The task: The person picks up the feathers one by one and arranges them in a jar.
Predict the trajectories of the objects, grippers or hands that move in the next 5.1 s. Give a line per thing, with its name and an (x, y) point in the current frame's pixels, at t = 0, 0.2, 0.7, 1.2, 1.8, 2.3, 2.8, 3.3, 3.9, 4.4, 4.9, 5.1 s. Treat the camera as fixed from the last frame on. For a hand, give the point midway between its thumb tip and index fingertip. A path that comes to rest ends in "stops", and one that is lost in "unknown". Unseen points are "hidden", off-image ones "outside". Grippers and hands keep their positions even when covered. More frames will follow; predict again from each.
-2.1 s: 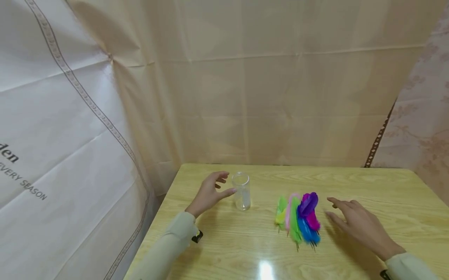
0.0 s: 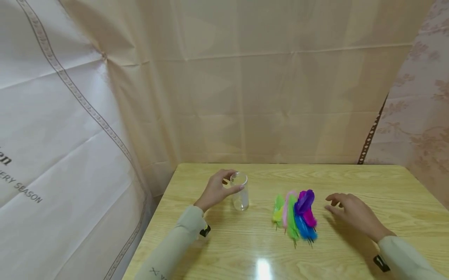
purple feather: (307, 202) (307, 202) (307, 202) (307, 202) (306, 202) (309, 204) (309, 197) (310, 196) (314, 192) (314, 190) (309, 189) (307, 188)
right hand: (326, 204) (324, 202) (318, 196) (315, 192) (309, 194) (316, 198) (321, 190) (324, 189) (328, 184) (329, 182) (324, 180) (322, 179)

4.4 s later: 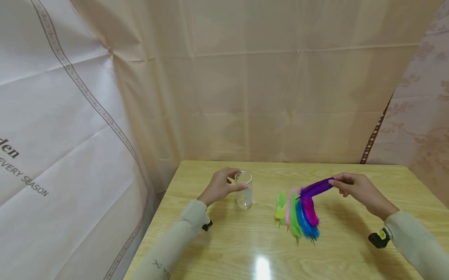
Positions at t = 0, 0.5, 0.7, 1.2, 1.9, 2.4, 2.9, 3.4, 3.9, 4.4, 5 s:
purple feather: (316, 188) (312, 187) (310, 186) (306, 185) (305, 185) (299, 185) (294, 184) (288, 181) (285, 180) (278, 180) (273, 178)
right hand: (331, 181) (326, 179) (325, 178) (322, 176) (319, 176) (313, 176) (308, 175) (302, 174) (299, 171) (291, 172) (287, 169)

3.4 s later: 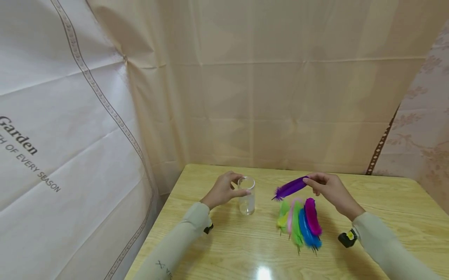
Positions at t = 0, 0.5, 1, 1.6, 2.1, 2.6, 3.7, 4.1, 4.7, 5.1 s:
purple feather: (291, 187) (287, 186) (281, 186) (276, 184) (273, 181) (269, 177) (258, 177) (251, 182) (250, 187) (248, 196)
right hand: (306, 181) (302, 178) (295, 179) (290, 176) (286, 174) (283, 169) (270, 170) (263, 176) (257, 182) (255, 183)

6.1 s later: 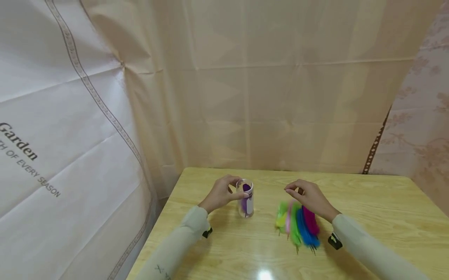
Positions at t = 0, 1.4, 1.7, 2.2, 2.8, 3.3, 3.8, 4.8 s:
magenta feather: (311, 219) (311, 219) (304, 217) (305, 216) (318, 197) (319, 191) (321, 194) (317, 201)
left hand: (246, 189) (246, 189) (246, 190) (246, 189) (253, 181) stops
right hand: (286, 191) (304, 201) (305, 203) (305, 205) (313, 195) (316, 188) (317, 186) (318, 195)

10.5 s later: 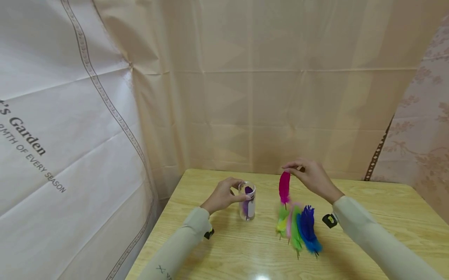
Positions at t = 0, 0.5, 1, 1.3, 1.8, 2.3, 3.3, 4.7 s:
magenta feather: (284, 188) (275, 178) (263, 168) (258, 168) (250, 168) (246, 176) (249, 194) (246, 197)
right hand: (285, 169) (276, 160) (265, 149) (259, 147) (249, 148) (245, 156) (252, 180) (289, 191)

